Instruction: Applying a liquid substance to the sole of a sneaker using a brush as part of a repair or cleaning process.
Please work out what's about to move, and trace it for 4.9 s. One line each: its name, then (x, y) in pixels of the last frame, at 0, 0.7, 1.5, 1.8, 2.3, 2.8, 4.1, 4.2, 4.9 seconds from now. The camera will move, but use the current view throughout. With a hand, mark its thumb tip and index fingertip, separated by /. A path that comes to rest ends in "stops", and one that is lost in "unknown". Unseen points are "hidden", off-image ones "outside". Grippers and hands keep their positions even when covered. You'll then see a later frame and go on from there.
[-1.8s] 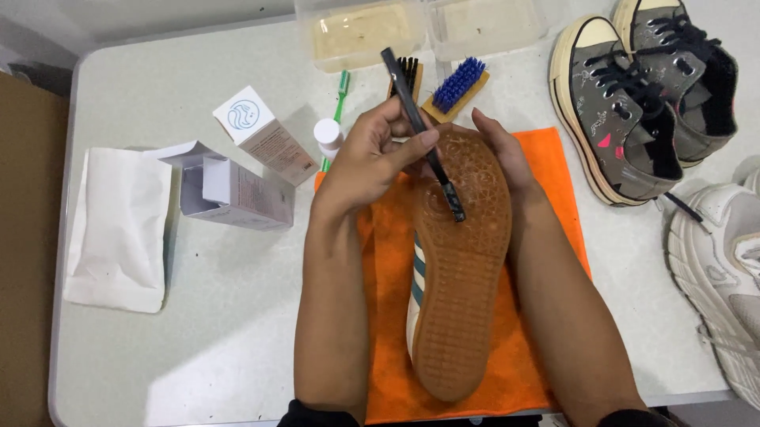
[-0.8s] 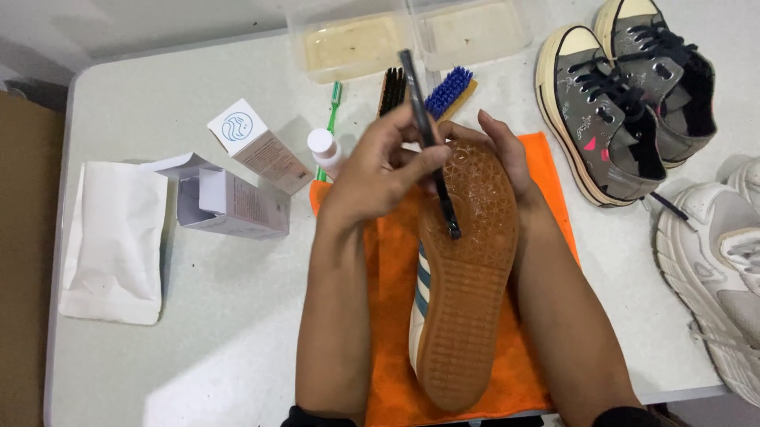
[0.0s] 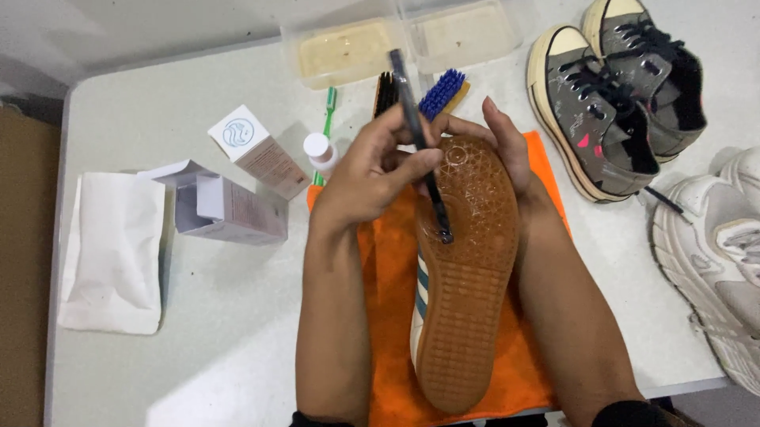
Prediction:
black toothbrush: (422, 146) (413, 137) (432, 149) (427, 146) (411, 126) (438, 157) (410, 151) (418, 160) (401, 144)
left hand: (443, 154)/(434, 140) (436, 148)/(430, 130) (455, 156)/(449, 141) (448, 154)/(443, 140) (438, 132)/(424, 129) (454, 163)/(454, 153) (432, 155)/(428, 141) (440, 164)/(436, 151) (420, 151)/(416, 137)
right hand: (491, 102)/(428, 147) (500, 95)/(434, 141) (491, 105)/(424, 147) (488, 102)/(423, 146) (493, 95)/(442, 144) (478, 104)/(436, 157) (480, 111)/(416, 156) stops

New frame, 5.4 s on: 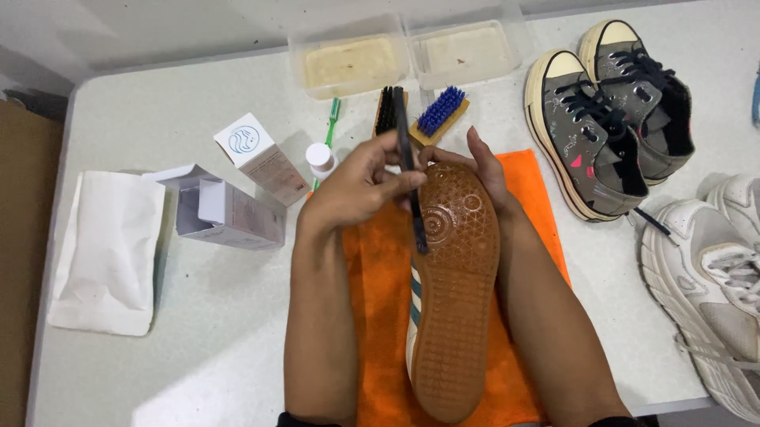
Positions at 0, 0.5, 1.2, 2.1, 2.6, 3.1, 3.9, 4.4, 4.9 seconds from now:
black toothbrush: (408, 170) (418, 181) (421, 173) (409, 166) (421, 173) (427, 158) (426, 152) (435, 152) (440, 153)
white sneaker with teal stripes and brown gum sole: (454, 288) (455, 289) (475, 280) (471, 283) (473, 285) (471, 284) stops
left hand: (425, 179)/(424, 165) (431, 188)/(432, 174) (438, 180)/(438, 164) (426, 175)/(424, 162) (438, 180)/(437, 164) (442, 161)/(437, 149) (436, 156)/(446, 136) (447, 156)/(451, 122) (451, 158)/(456, 129)
right hand: (474, 126)/(412, 169) (477, 127)/(414, 170) (496, 111)/(435, 158) (491, 119)/(430, 168) (488, 120)/(428, 169) (486, 122)/(424, 162) (483, 122)/(430, 158) (483, 120)/(418, 150) (488, 120)/(419, 148)

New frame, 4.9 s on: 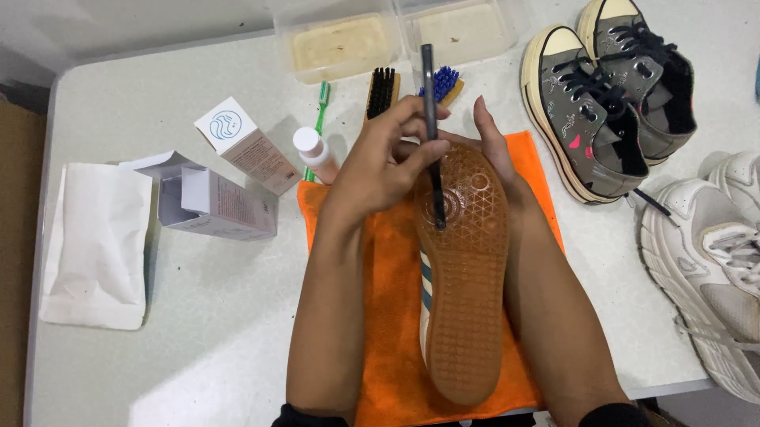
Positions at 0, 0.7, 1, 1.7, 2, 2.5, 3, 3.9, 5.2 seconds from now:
black toothbrush: (432, 136) (412, 120) (416, 125) (422, 125) (419, 131) (420, 135) (407, 126) (410, 128) (447, 153)
left hand: (445, 141)/(448, 110) (427, 129)/(429, 93) (432, 131)/(434, 97) (435, 136)/(435, 103) (435, 138)/(436, 106) (436, 149)/(435, 119) (424, 129)/(416, 106) (428, 132)/(415, 111) (468, 166)/(460, 139)
right hand: (483, 101)/(412, 133) (485, 101)/(418, 145) (485, 97)/(421, 144) (476, 97)/(409, 136) (490, 88)/(410, 139) (486, 70)/(406, 109) (481, 68)/(432, 136) (495, 71)/(439, 145) (504, 70)/(419, 124)

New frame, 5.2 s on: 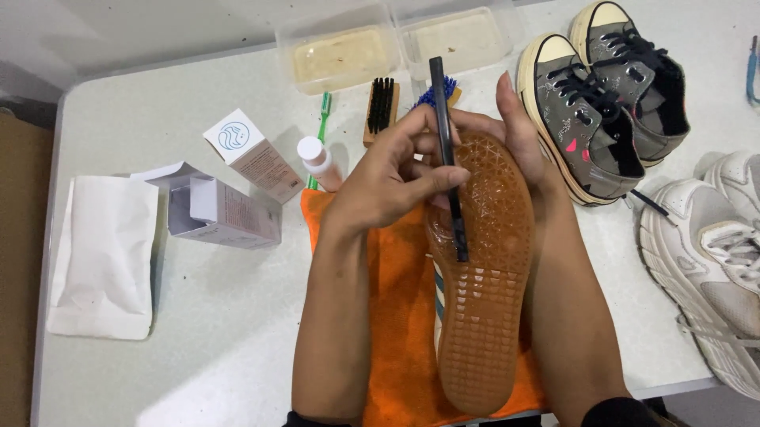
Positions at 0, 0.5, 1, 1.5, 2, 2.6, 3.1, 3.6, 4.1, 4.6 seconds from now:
black toothbrush: (448, 159) (430, 152) (428, 154) (406, 142) (432, 165) (458, 149) (453, 118) (427, 165) (413, 144) (406, 139)
white sneaker with teal stripes and brown gum sole: (481, 272) (482, 267) (484, 269) (482, 269) (463, 278) (467, 273) (470, 270) (472, 269) (478, 268) (488, 273)
left hand: (468, 171)/(459, 145) (448, 159)/(440, 136) (449, 165)/(436, 137) (427, 154)/(412, 124) (449, 177)/(446, 142) (480, 164)/(472, 135) (477, 134)/(469, 89) (444, 173)/(438, 150) (433, 149)/(421, 127) (431, 147)/(410, 127)
right hand: (500, 77)/(419, 131) (509, 70)/(442, 137) (511, 68)/(444, 138) (503, 73)/(440, 144) (439, 90)/(447, 151) (450, 92)/(413, 145) (454, 102)/(424, 136) (461, 98)/(430, 156) (466, 89)/(422, 161) (489, 100)/(444, 153)

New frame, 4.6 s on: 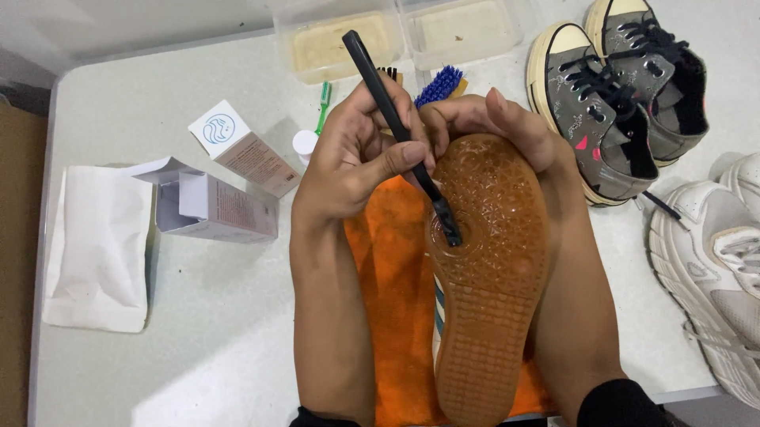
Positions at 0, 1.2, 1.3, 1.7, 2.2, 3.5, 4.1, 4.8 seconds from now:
black toothbrush: (403, 138) (433, 148) (432, 137) (438, 133) (453, 127) (458, 135) (453, 132) (440, 124)
left hand: (429, 146)/(408, 124) (456, 172)/(467, 140) (452, 157)/(474, 99) (456, 161)/(466, 64) (473, 149)/(484, 88) (479, 155)/(477, 111) (472, 151)/(475, 102) (463, 147)/(450, 103)
right hand: (492, 98)/(444, 152) (474, 97)/(433, 149) (479, 95)/(414, 144) (477, 94)/(432, 154) (485, 91)/(424, 130) (481, 91)/(452, 139) (488, 101)/(428, 148) (483, 146)/(426, 115)

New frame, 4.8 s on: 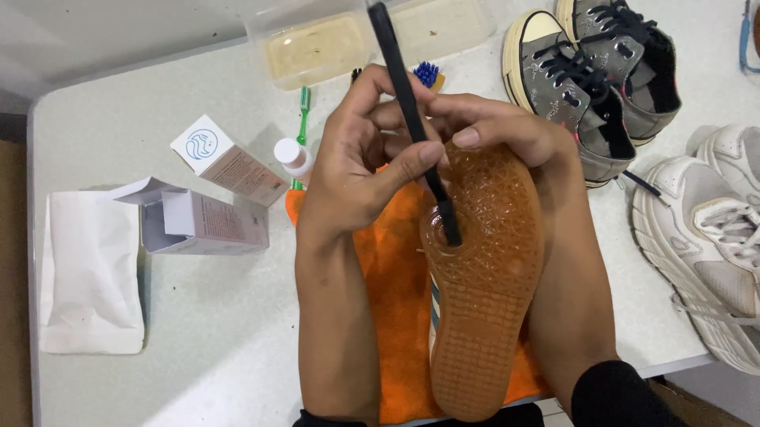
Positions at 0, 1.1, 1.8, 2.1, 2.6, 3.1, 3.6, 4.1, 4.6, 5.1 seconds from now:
black toothbrush: (414, 125) (431, 148) (425, 139) (430, 136) (441, 136) (437, 130) (430, 120) (420, 118) (445, 133) (444, 130)
white sneaker with teal stripes and brown gum sole: (481, 278) (476, 279) (474, 272) (481, 274) (489, 269) (490, 262) (490, 270) stops
left hand: (438, 146)/(423, 103) (452, 169)/(441, 140) (446, 157)/(448, 116) (450, 157)/(438, 129) (462, 153)/(449, 124) (453, 141)/(444, 112) (451, 139)/(435, 114) (450, 144)/(430, 110) (470, 160)/(462, 123) (469, 156)/(461, 118)
right hand: (462, 141)/(405, 113) (458, 132)/(447, 141) (458, 132)/(393, 119) (473, 128)/(403, 110) (492, 125)/(418, 113) (483, 118)/(412, 114) (484, 118)/(406, 103) (492, 125)/(415, 104) (491, 128)/(437, 132) (487, 127)/(443, 136)

